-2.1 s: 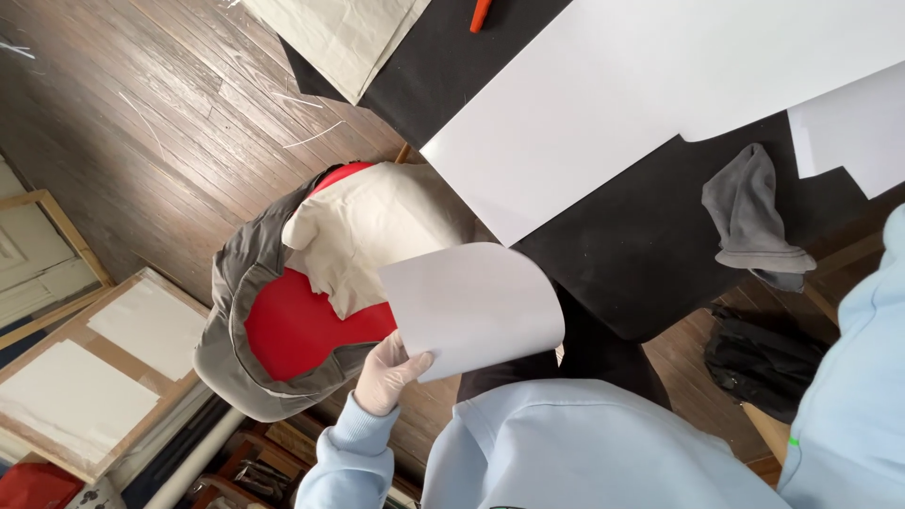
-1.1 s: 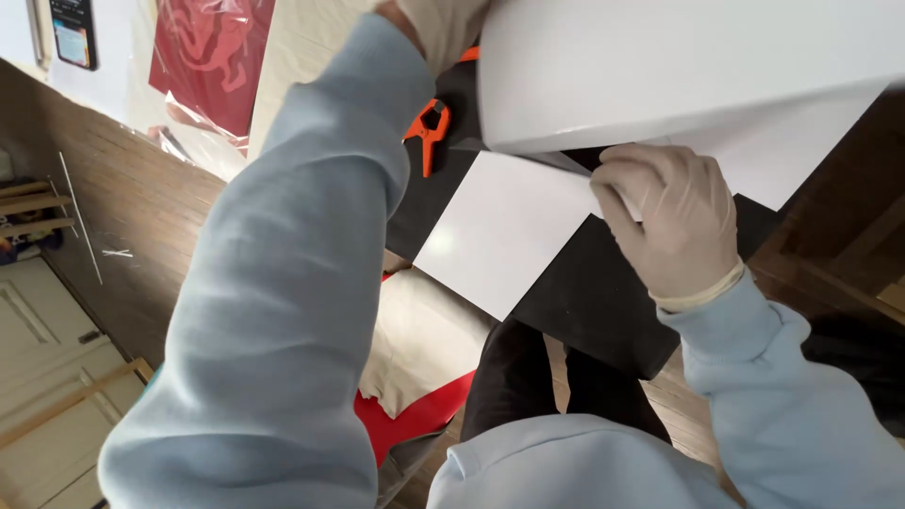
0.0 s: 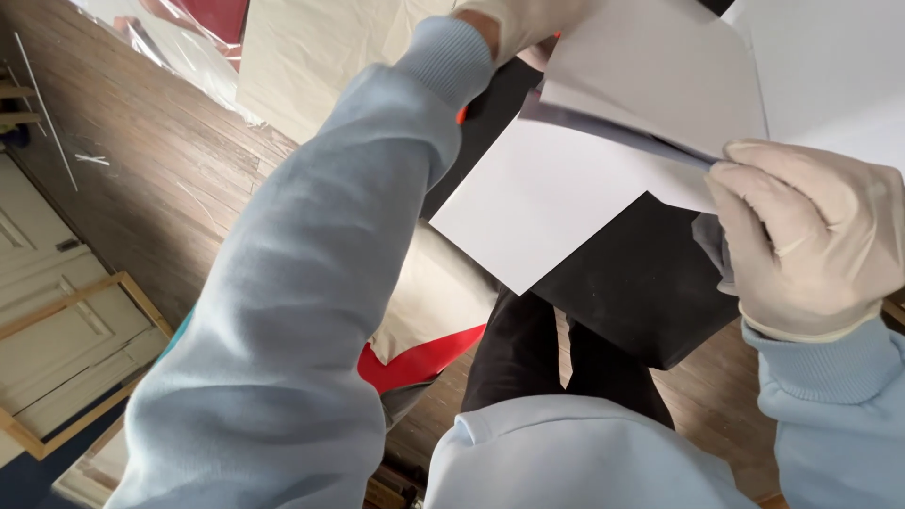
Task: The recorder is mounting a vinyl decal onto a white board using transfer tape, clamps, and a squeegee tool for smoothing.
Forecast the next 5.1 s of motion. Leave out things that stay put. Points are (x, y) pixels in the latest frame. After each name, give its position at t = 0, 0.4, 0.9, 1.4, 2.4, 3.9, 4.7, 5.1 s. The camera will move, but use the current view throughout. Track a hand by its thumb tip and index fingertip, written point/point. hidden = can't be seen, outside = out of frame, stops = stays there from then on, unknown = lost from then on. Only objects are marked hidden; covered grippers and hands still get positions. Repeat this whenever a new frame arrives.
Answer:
white transfer sheet: (658, 78) (639, 96) (665, 122) (678, 119) (632, 133) (684, 140) (641, 141) (638, 144)
lavender sheet with black jellyfish design: (615, 134) (608, 145) (644, 150) (650, 137) (603, 172) hidden (492, 185) (493, 178)
left hand: (576, 4)/(563, 28) (437, 175)/(445, 165) (438, 172)/(455, 171) (435, 177)/(430, 179) (456, 267)/(426, 220) (570, 172)/(591, 160) (610, 220)/(601, 264) (594, 215)/(598, 260)
right hand: (715, 173)/(725, 171) (711, 189)/(725, 182) (769, 218)/(772, 217) (797, 215)/(785, 209) (693, 219)/(707, 223) (701, 259)/(730, 249) (663, 275)/(666, 254) (651, 277)/(656, 253)

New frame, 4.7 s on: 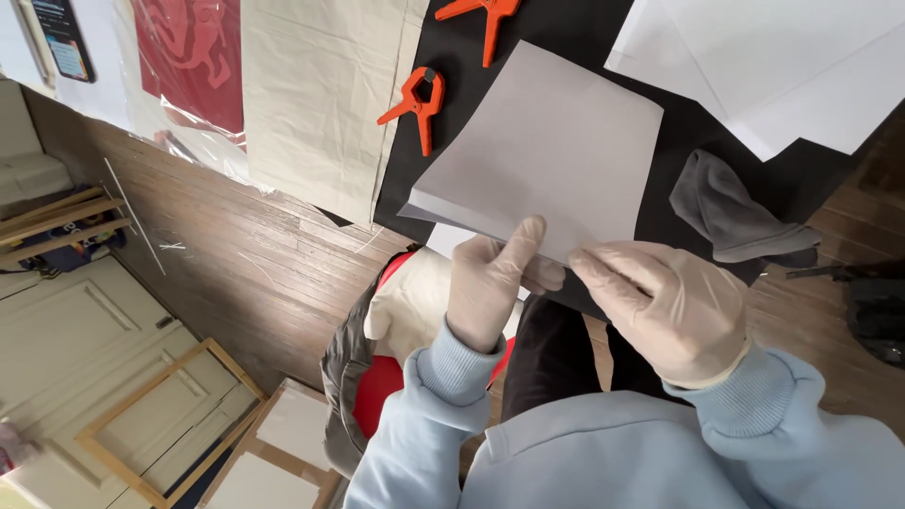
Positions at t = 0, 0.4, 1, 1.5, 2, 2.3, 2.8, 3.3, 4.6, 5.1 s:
white transfer sheet: (544, 148) (544, 151) (544, 176) (540, 184) (524, 188) (517, 187) (518, 192) (509, 199) (516, 188) (517, 190)
dark gray cloth: (728, 209) (728, 209) (703, 201) (651, 104) (600, 120) (607, 145) (586, 99) (572, 118) (679, 215) (637, 113)
left hand: (537, 223)/(548, 264) (520, 222)/(545, 261) (514, 250)/(536, 284) (526, 256)/(546, 289) (525, 252)/(537, 292) (522, 260)/(534, 292) (519, 261)/(532, 287) (515, 260)/(525, 294) (503, 262)/(513, 287) (503, 264)/(515, 289)
right hand: (590, 266)/(581, 246) (581, 270)/(575, 247) (696, 240)/(703, 202) (680, 113)/(664, 86) (619, 139)/(602, 117) (642, 153)/(620, 135) (611, 112)/(596, 89) (592, 141)/(571, 121) (670, 205)/(649, 128) (673, 85)/(645, 64)

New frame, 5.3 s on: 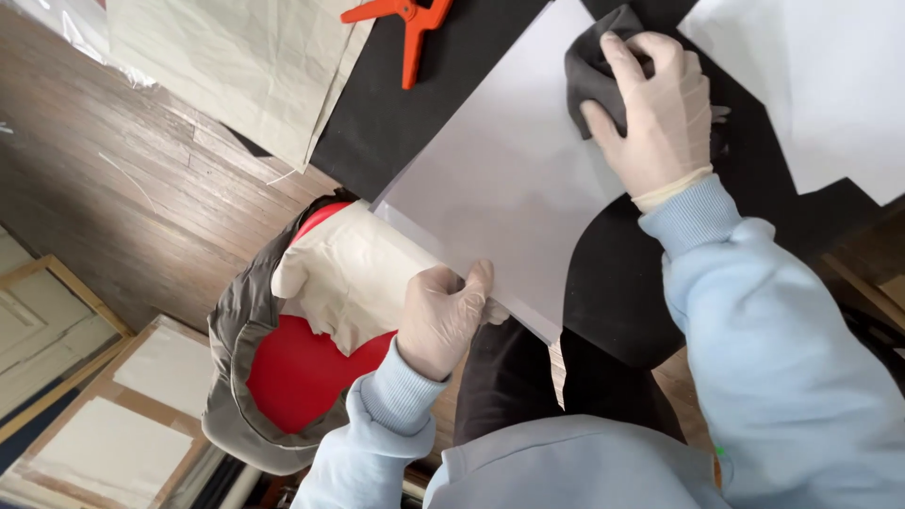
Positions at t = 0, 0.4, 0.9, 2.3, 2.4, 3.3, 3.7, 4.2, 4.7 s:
white transfer sheet: (509, 170) (495, 176) (501, 173) (515, 175) (505, 176) (525, 143) (513, 154) (520, 156) (519, 160)
dark gray cloth: (601, 73) (565, 75) (575, 115) (506, 100) (491, 118) (493, 171) (570, 131) (634, 209) (633, 194)
left hand: (485, 261)/(487, 302) (486, 259)/(485, 302) (477, 258)/(479, 302) (472, 261)/(482, 301) (470, 258)/(481, 296) (463, 255)/(466, 291) (461, 250)/(463, 284) (459, 255)/(464, 288) (454, 254)/(462, 288)
right hand: (602, 97)/(614, 43) (576, 108)/(563, 69) (574, 137)/(559, 96) (530, 126)/(502, 91) (513, 140)/(481, 109) (526, 182)/(489, 165) (591, 162)/(556, 134) (625, 216)/(642, 123) (638, 198)/(669, 99)

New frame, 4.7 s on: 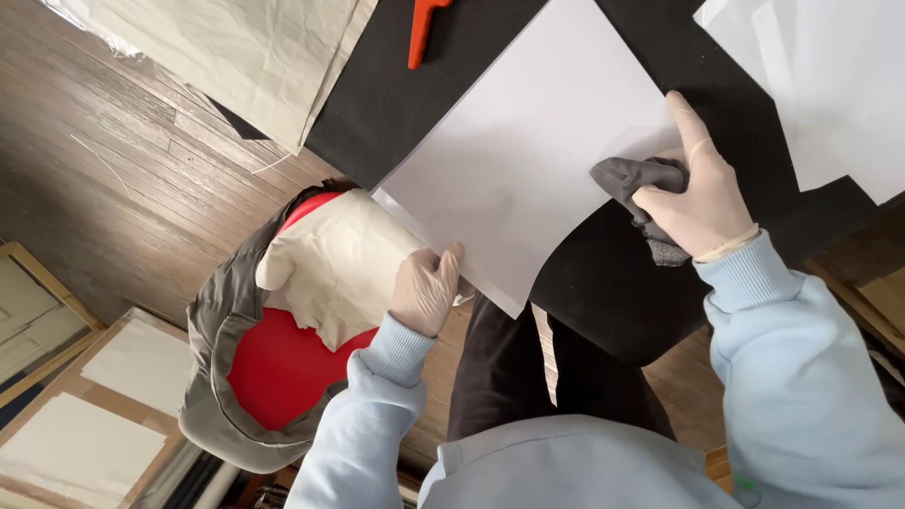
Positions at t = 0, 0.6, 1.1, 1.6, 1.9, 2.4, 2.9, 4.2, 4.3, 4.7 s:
white transfer sheet: (526, 148) (519, 154) (517, 152) (514, 158) (510, 163) (510, 161) (503, 157) (510, 152) (509, 154) (525, 150)
dark gray cloth: (639, 187) (642, 182) (625, 211) (622, 215) (625, 214) (628, 209) (568, 107) (553, 96) (597, 80) (548, 129)
left hand: (457, 242)/(462, 277) (454, 252)/(443, 296) (453, 250)/(453, 287) (444, 255)/(445, 261) (436, 255)/(430, 257) (433, 251)/(429, 257) (434, 246)/(429, 246) (439, 244)/(439, 243) (440, 244)/(440, 244) (446, 240)/(441, 243)
right hand: (645, 191)/(680, 93) (638, 186)/(664, 105) (623, 217)/(641, 110) (625, 222)/(638, 115) (631, 216)/(639, 114) (633, 215)/(633, 116) (577, 125)/(569, 95) (571, 130)/(536, 105) (610, 110)/(584, 82) (570, 156)/(542, 128)

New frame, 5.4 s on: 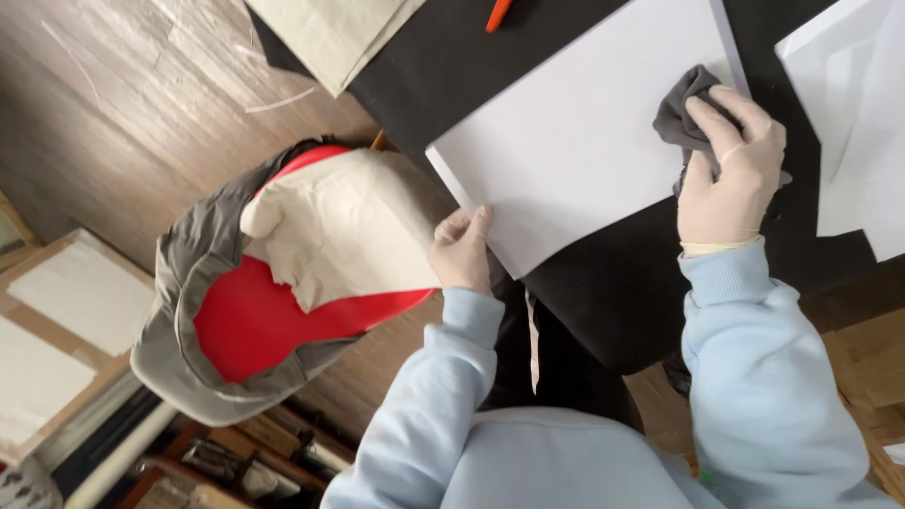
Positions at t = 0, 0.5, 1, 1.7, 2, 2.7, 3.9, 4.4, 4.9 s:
white transfer sheet: (587, 134) (602, 127) (603, 128) (613, 123) (615, 119) (625, 125) (593, 124) (600, 122) (573, 124)
dark gray cloth: (689, 113) (579, 184) (537, 239) (496, 134) (461, 149) (445, 172) (578, 129) (506, 246) (585, 341)
left hand: (484, 208)/(474, 210) (489, 207)/(476, 211) (487, 213)/(477, 215) (488, 213)/(476, 216) (479, 212)/(472, 216) (478, 217)/(476, 218) (475, 212)/(465, 215) (474, 208)/(464, 214) (464, 222)/(453, 218)
right hand: (697, 149)/(681, 113) (596, 204)/(573, 178) (573, 237)/(553, 222) (518, 151)/(491, 121) (479, 173)/(456, 143) (464, 192)/(439, 164) (591, 158)/(571, 121) (518, 262)/(491, 247) (596, 342)/(579, 336)

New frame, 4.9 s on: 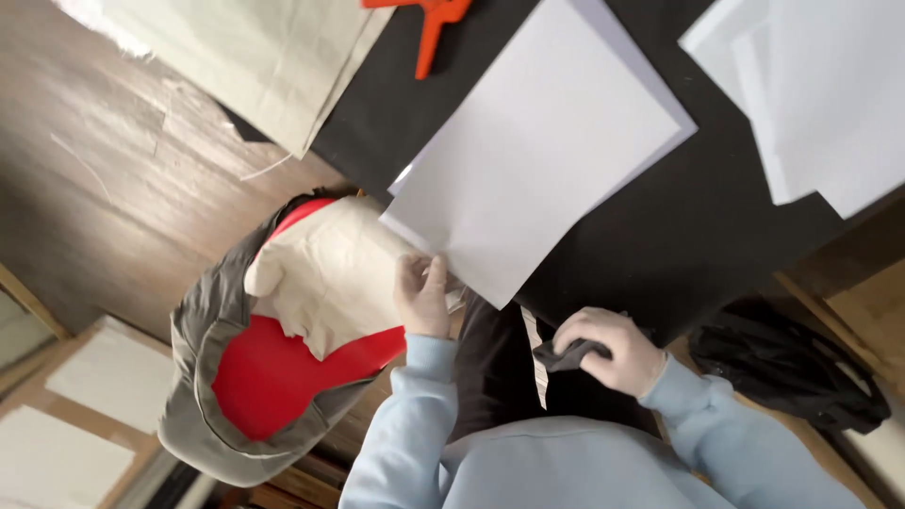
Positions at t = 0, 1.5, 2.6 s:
white transfer sheet: (530, 148) hidden outside
dark gray cloth: (573, 353) hidden (787, 21)
orange spring clamp: (433, 14) outside outside
left hand: (441, 257)/(431, 255) (470, 47)/outside outside
right hand: (584, 353)/(566, 350) (828, 94)/(861, 24) outside

